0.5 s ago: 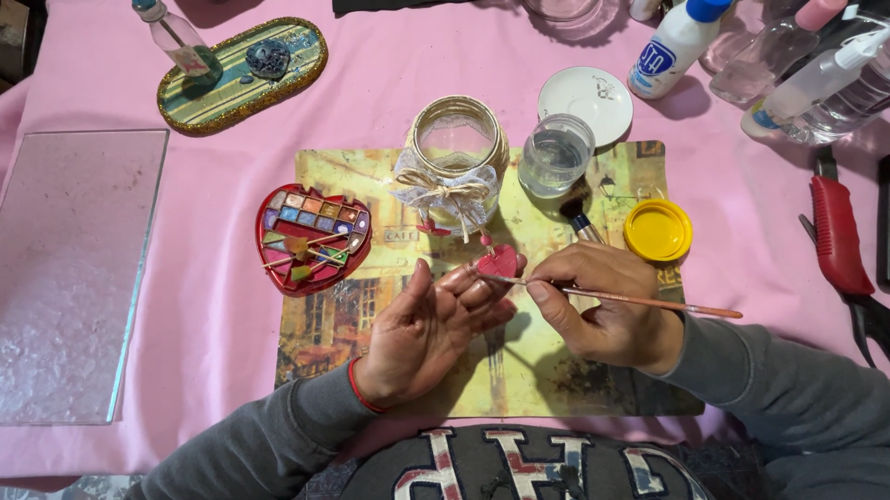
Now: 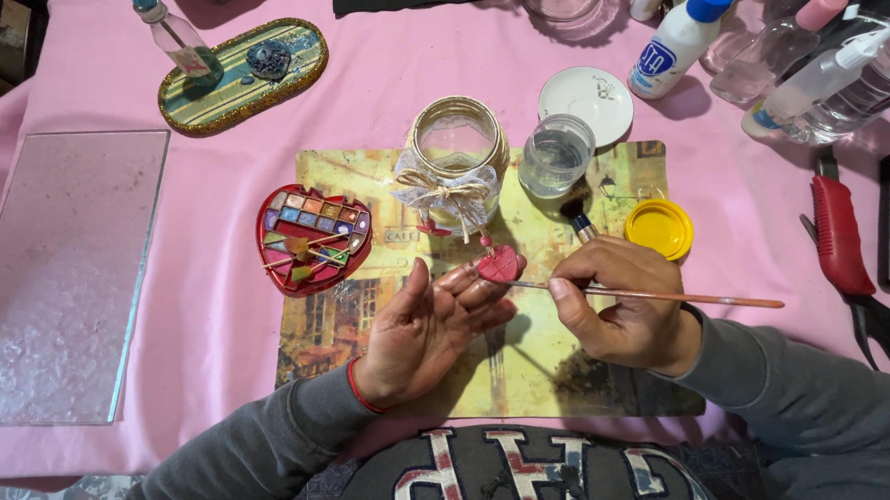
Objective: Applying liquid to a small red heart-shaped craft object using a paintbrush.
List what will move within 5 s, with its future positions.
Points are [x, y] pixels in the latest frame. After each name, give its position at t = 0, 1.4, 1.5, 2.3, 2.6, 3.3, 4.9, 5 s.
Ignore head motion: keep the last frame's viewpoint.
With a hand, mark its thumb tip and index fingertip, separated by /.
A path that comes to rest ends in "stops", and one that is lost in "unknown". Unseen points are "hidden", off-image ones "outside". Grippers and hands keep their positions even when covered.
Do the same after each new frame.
thin long-handled paintbrush: [640, 293] [662, 278] [670, 277] [745, 256] [811, 295] [879, 372] [843, 319] [834, 311]
small red heart charm: [498, 264] [499, 265] [499, 264] [487, 255] [484, 231] [484, 231] hidden hidden
left hand: [415, 263]/[497, 253] [415, 262]/[497, 255] [416, 261]/[498, 254] [419, 253]/[496, 250] [421, 245]/[497, 251] [473, 150]/[468, 141] unknown
right hand: [551, 278]/[550, 287] [564, 264]/[562, 276] [573, 261]/[572, 273] [648, 218]/[644, 227] [684, 236]/[679, 244] [784, 312]/[778, 317] [762, 313]/[744, 319] [761, 314]/[745, 321]

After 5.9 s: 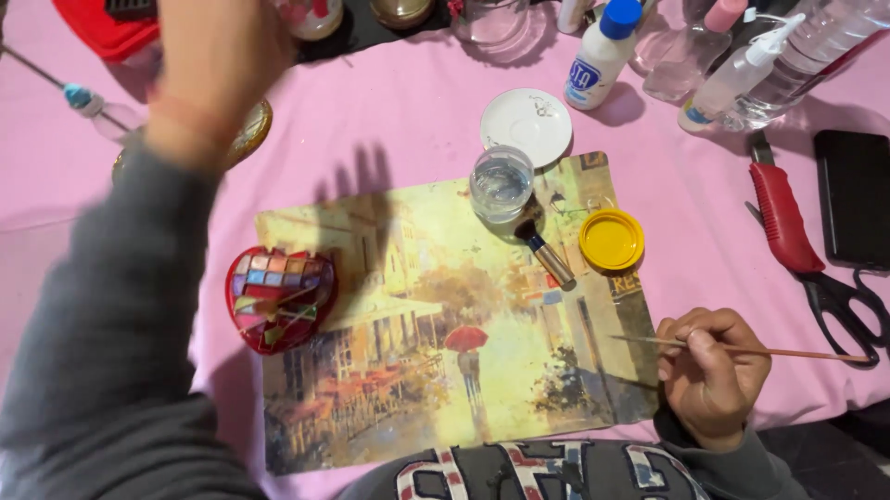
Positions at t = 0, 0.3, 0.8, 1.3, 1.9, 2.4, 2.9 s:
thin long-handled paintbrush: [741, 349] [782, 324] [617, 125] [570, 157] [582, 137] [565, 154] [565, 154]
left hand: [274, 71]/[293, 25] [417, 416]/[419, 367] [426, 442]/[431, 408] [417, 430]/[423, 395] [427, 432]/[435, 402] [441, 420]/[444, 394] [346, 68]/[333, 6]
right hand: [696, 335]/[684, 338] [694, 279]/[692, 276] [563, 134]/[574, 148] [586, 173]/[553, 117] [581, 146]/[562, 137] [565, 201]/[568, 184] unknown

